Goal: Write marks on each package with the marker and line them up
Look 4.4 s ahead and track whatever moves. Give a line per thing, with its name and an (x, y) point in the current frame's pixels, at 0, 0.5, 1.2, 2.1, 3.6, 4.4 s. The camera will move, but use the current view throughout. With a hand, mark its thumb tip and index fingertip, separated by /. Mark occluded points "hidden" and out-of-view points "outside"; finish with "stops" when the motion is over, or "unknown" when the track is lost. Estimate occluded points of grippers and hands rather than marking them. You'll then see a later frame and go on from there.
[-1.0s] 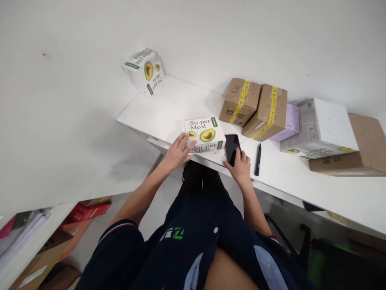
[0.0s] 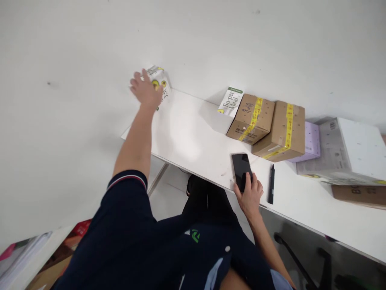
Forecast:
white Super Meal avocado box: (158, 84) (157, 87) (207, 168) (219, 178) (219, 181) (225, 179)
black smartphone: (242, 171) (241, 172) (246, 179) (267, 204) stops
left hand: (168, 79)/(143, 73) (162, 96)/(146, 83) (196, 179)/(187, 152) (194, 179)/(191, 163) (199, 191)/(193, 179) (213, 191)/(210, 191)
right hand: (235, 184)/(246, 172) (236, 183)/(246, 172) (237, 182)/(249, 171) (246, 185)/(239, 176) (238, 199)/(241, 185) (237, 199)/(244, 184)

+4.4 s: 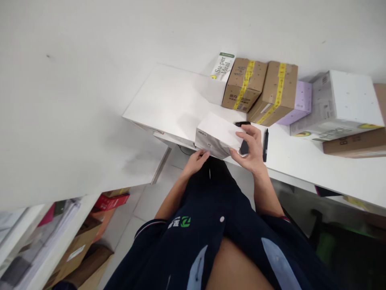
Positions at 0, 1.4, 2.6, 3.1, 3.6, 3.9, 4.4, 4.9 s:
white Super Meal avocado box: (218, 137) (215, 129) (212, 129) (212, 128) (212, 125) (213, 103) (211, 107) (211, 107)
black smartphone: (244, 137) (244, 137) (244, 137) (244, 137) (244, 137) (244, 137) (249, 134) (241, 155)
black marker pen: (265, 145) (268, 142) (268, 137) (269, 134) (278, 143) (274, 141) stops
left hand: (209, 152)/(208, 156) (213, 140)/(224, 135) (218, 140)/(227, 136) (217, 140)/(226, 136) (217, 136)/(223, 129) (219, 117)/(222, 106) (222, 142)/(220, 138) (223, 151)/(227, 156)
right hand: (229, 150)/(233, 134) (264, 145)/(263, 136) (251, 135)/(249, 133) (255, 133)/(251, 133) (277, 147)/(273, 137) (277, 146)/(273, 135) (237, 144)/(250, 130) (228, 160)/(240, 146)

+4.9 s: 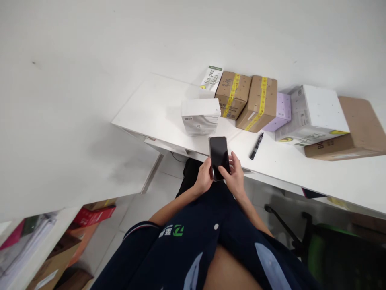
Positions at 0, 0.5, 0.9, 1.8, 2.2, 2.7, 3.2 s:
black smartphone: (220, 157) (211, 158) (209, 159) (209, 153) (209, 152) (210, 148) (230, 150)
left hand: (213, 157)/(217, 161) (202, 152)/(212, 151) (203, 151)/(212, 150) (199, 146)/(208, 148) (199, 146)/(208, 147) (199, 145)/(208, 145) (227, 157)/(230, 153)
right hand: (218, 165)/(229, 151) (228, 158)/(229, 152) (227, 158)/(231, 152) (224, 156)/(228, 149) (222, 156)/(229, 148) (219, 155)/(225, 144) (219, 163)/(235, 147)

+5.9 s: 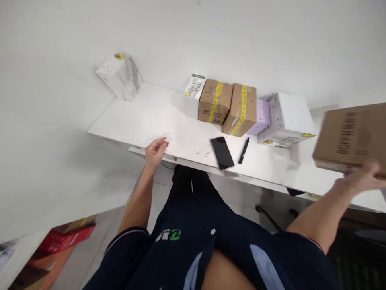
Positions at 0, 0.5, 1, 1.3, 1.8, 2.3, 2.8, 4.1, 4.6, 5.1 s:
black marker pen: (244, 151) (244, 151) (244, 151) (244, 151) (244, 151) (244, 151) (244, 151) (244, 151) (244, 145) (254, 143)
large brown BOPP cardboard box: hidden (179, 134) (172, 132) (172, 135) (175, 132) (178, 132) (172, 140) (178, 127) (178, 129) (175, 131)
left hand: (166, 143)/(164, 138) (145, 141)/(149, 133) (157, 149)/(153, 136) (150, 142)/(148, 129) (152, 142)/(150, 130) (161, 148)/(153, 133) (147, 143)/(128, 126) (199, 148)/(194, 138) stops

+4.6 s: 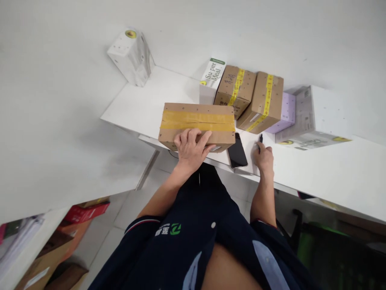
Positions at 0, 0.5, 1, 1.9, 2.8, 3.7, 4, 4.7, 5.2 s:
black smartphone: (237, 151) (237, 151) (237, 151) (237, 151) (237, 151) (253, 154) (219, 160) (217, 159) (215, 156)
black marker pen: (260, 144) (280, 152) (243, 129) (239, 129) (257, 151) (258, 155) stops
left hand: (216, 145)/(209, 134) (214, 144)/(209, 134) (214, 145)/(209, 135) (213, 144)/(209, 136) (217, 141)/(210, 130) (228, 166)/(231, 156) (209, 161)/(218, 155) (203, 155)/(214, 157) (200, 151)/(212, 151)
right hand: (257, 150)/(257, 143) (273, 145)/(280, 142) (229, 120)/(230, 119) (222, 127)/(223, 130) (262, 153)/(256, 143) (247, 160)/(260, 146) (216, 172)/(236, 150) (226, 163)/(230, 155) (227, 162)/(228, 153)

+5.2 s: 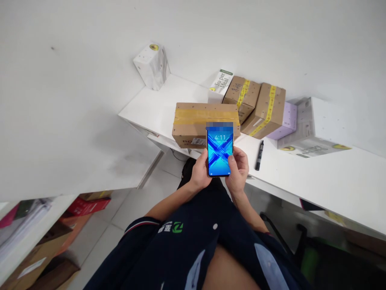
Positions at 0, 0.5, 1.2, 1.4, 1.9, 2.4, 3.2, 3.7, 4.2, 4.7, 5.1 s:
black smartphone: (220, 150) (222, 149) (222, 148) (223, 149) (221, 147) (245, 158) (245, 154) stops
large brown BOPP cardboard box: (205, 124) (205, 124) (205, 124) (205, 124) (205, 124) (205, 124) (206, 124) (185, 119) (160, 69) stops
left hand: (207, 146)/(218, 147) (208, 146)/(218, 147) (208, 146)/(218, 145) (210, 146)/(220, 145) (208, 146)/(220, 144) (230, 168)/(230, 158) (176, 126)/(180, 100) (175, 143)/(161, 117) (166, 86)/(145, 68) (192, 93)/(186, 82) (225, 94)/(222, 88)
right hand: (230, 157)/(232, 150) (231, 156)/(234, 151) (229, 157)/(234, 148) (231, 155)/(235, 150) (228, 157)/(233, 146) (231, 167)/(249, 152) (226, 149)/(235, 141) (209, 131)/(215, 124) (215, 157)/(217, 151) (217, 160)/(217, 154) (221, 167)/(220, 161)

